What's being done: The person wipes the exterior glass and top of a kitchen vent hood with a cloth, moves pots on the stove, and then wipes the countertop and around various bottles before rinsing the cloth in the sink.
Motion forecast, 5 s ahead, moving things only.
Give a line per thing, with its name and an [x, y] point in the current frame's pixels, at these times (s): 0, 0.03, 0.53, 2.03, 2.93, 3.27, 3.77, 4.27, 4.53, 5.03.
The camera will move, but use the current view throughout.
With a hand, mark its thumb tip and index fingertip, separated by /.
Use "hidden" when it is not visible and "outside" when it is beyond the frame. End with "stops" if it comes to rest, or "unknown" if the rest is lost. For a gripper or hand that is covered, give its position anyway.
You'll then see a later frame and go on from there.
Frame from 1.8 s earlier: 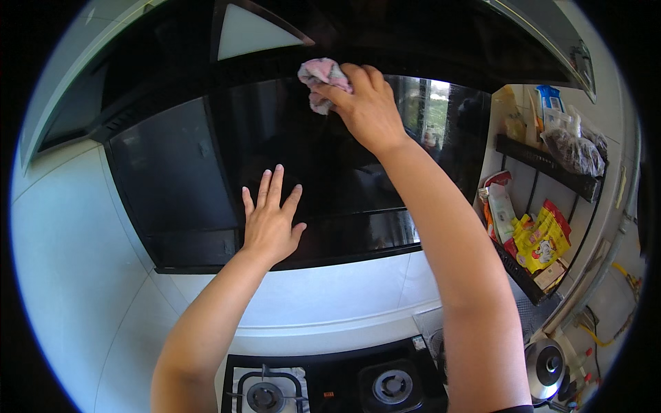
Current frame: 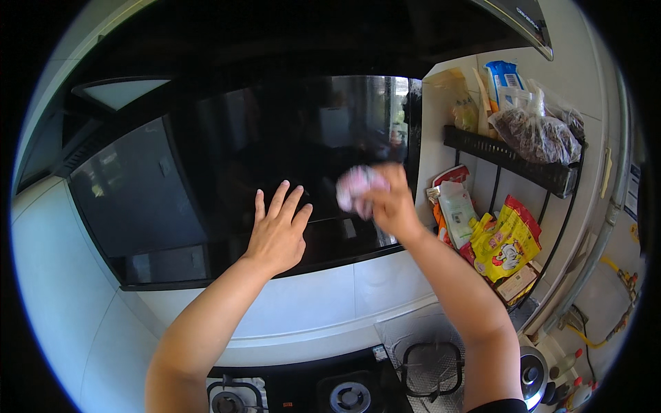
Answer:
pink and white cloth: [360, 190] [352, 166] [341, 234] [406, 223] [413, 181] [409, 235] [339, 273] [377, 262] [424, 241] [394, 225]
left hand: [297, 234]/[307, 208] [298, 234]/[307, 209] [309, 235]/[314, 228] [321, 256]/[334, 231] [334, 246]/[346, 222] [332, 262]/[345, 239] [308, 295]/[311, 264] [282, 302]/[286, 274] [285, 300]/[289, 272] [287, 305]/[287, 270]
right hand: [373, 198]/[358, 191] [368, 178]/[350, 169] [342, 244]/[340, 240] [416, 227]/[406, 223] [420, 199]/[417, 186] [412, 241]/[411, 227] [351, 267]/[360, 261] [377, 255]/[388, 252] [398, 245]/[416, 234] [380, 228]/[383, 229]

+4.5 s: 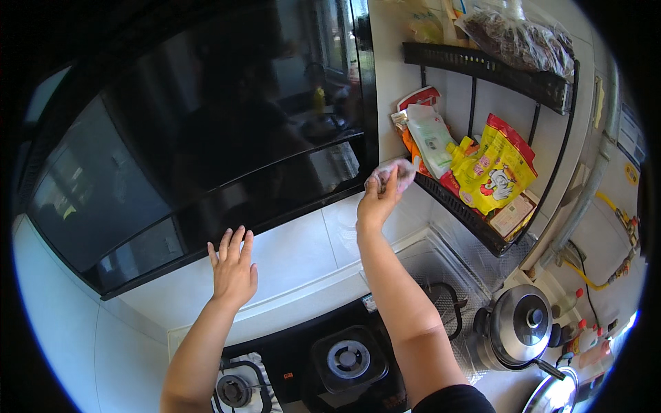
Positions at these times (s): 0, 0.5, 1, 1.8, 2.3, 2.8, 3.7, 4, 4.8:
pink and white cloth: [393, 174] [355, 161] [352, 158] [338, 148] [340, 152] [207, 212] [128, 256] [218, 203] [99, 278]
left hand: [251, 267]/[248, 234] [255, 271]/[245, 233] [248, 273]/[237, 234] [234, 276]/[217, 238] [231, 281]/[216, 242] [205, 271]/[186, 239] [139, 305]/[124, 283] [139, 305]/[124, 283] [110, 311]/[101, 304]
right hand: [365, 183]/[384, 168] [339, 166]/[344, 167] [346, 156]/[354, 147] [348, 134]/[329, 134] [350, 135]/[342, 136] [209, 184]/[209, 192] [125, 231]/[131, 233] [213, 183]/[219, 181] [88, 261]/[94, 262]

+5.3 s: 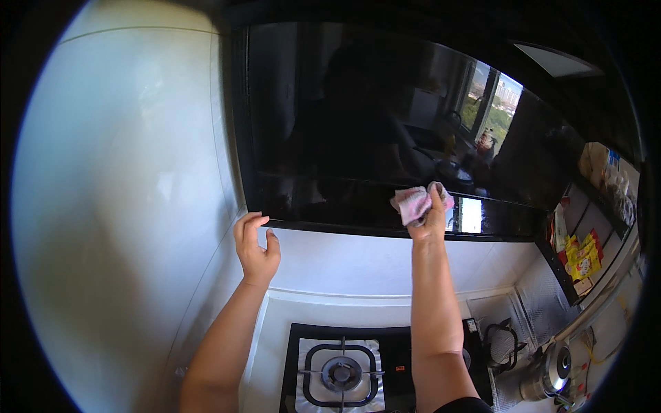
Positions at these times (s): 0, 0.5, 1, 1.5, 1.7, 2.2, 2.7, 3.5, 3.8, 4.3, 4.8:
pink and white cloth: [418, 202] [286, 191] [272, 193] [390, 215] [461, 217] [270, 195] [490, 217] [521, 213] [531, 218] [498, 235] [475, 247]
left hand: [266, 233]/[265, 220] [249, 242]/[244, 229] [272, 244]/[265, 219] [289, 248]/[284, 219] [291, 247]/[287, 220] [269, 251]/[264, 228] [372, 254]/[378, 221] [435, 256]/[441, 227] [441, 258]/[447, 227] [440, 261]/[448, 227] [410, 261]/[423, 231]
right hand: [432, 183]/[426, 183] [290, 169]/[293, 173] [262, 213]/[276, 194] [405, 210]/[412, 210] [451, 219]/[464, 211] [261, 222]/[265, 195] [477, 228]/[484, 210] [511, 222]/[516, 205] [519, 230]/[525, 215] [490, 248]/[496, 235] [478, 242]/[475, 238]

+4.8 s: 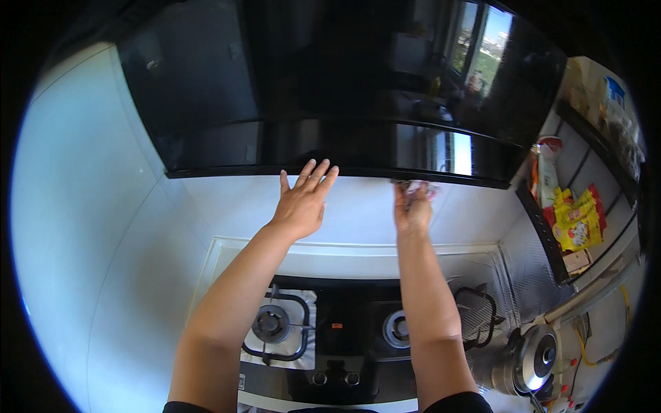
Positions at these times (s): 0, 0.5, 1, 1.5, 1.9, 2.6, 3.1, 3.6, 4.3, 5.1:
pink and white cloth: [415, 191] [210, 187] [174, 184] [341, 169] [379, 327] [462, 382] [468, 384] stops
black burner grate: [474, 316] [474, 316] [474, 316] [474, 316] [474, 316] [474, 316] [473, 316] [466, 317] [403, 328] [402, 328]
left hand: [317, 204]/[329, 169] [178, 231]/[170, 205] [176, 228]/[165, 208] [230, 211]/[218, 186] [314, 304]/[306, 282] [443, 362]/[441, 355] [452, 330]/[444, 330] [435, 307]/[429, 290] [372, 325]/[371, 323] [377, 327]/[374, 314]
right hand: [425, 185]/[423, 180] [216, 187]/[214, 182] [182, 183]/[179, 177] [364, 171]/[352, 160] [394, 335]/[386, 316] [463, 389]/[462, 379] [463, 343]/[472, 342] [467, 335]/[466, 343] [402, 356]/[405, 355] [402, 358]/[412, 351]

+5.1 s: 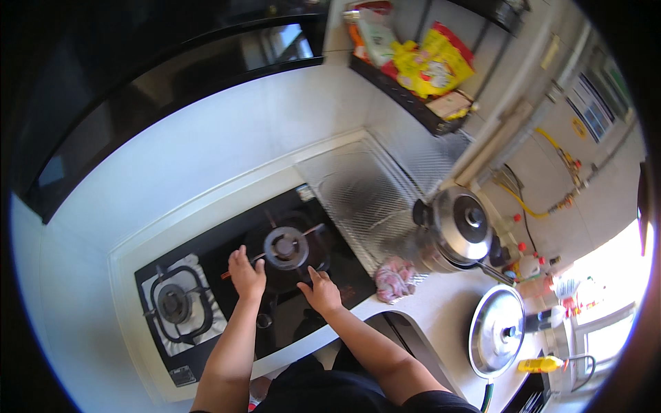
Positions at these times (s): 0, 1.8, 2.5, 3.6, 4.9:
steel steamer pot with lid: [453, 229] [307, 213] [280, 227] stops
wok with steel lid and green handle: [497, 331] [497, 331] [497, 331] [495, 332] [205, 401]
left hand: [262, 259]/[251, 248] [203, 228]/[222, 223] [198, 253]/[210, 245] [479, 385]/[475, 385] outside
right hand: [304, 280]/[312, 268] [396, 211]/[384, 208] [376, 220]/[365, 220] [464, 397]/[467, 394] outside

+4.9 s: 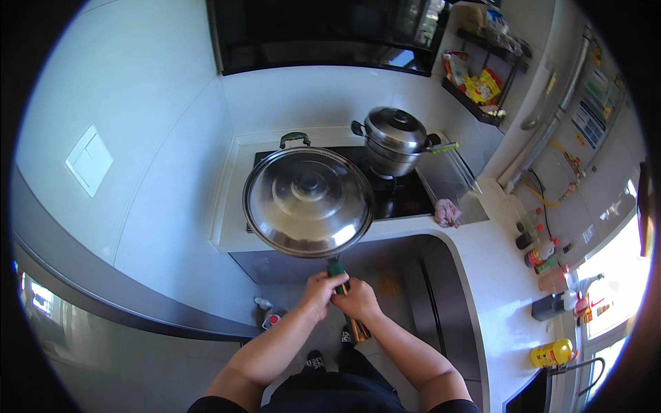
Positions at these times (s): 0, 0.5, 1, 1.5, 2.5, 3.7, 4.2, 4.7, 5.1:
pink and white cloth: [446, 213] [446, 213] [446, 213] [446, 213] [417, 203] [429, 181] [405, 144] [444, 194] [422, 153]
wok with steel lid and green handle: [309, 200] [288, 152] stops
left hand: [346, 275]/[344, 277] [301, 205]/[304, 207] [293, 195]/[297, 198] [283, 185]/[279, 186] [345, 231]/[335, 225] [425, 208]/[420, 191] [427, 209]/[420, 197] [429, 199]/[423, 189] [426, 195]/[419, 187]
right hand: [332, 296]/[346, 289] [292, 219]/[301, 222] [285, 207]/[294, 211] [305, 217]/[312, 219] [418, 221]/[415, 207] [419, 195]/[420, 184] [397, 151]/[397, 145] [437, 209]/[437, 199] [420, 160]/[420, 152]

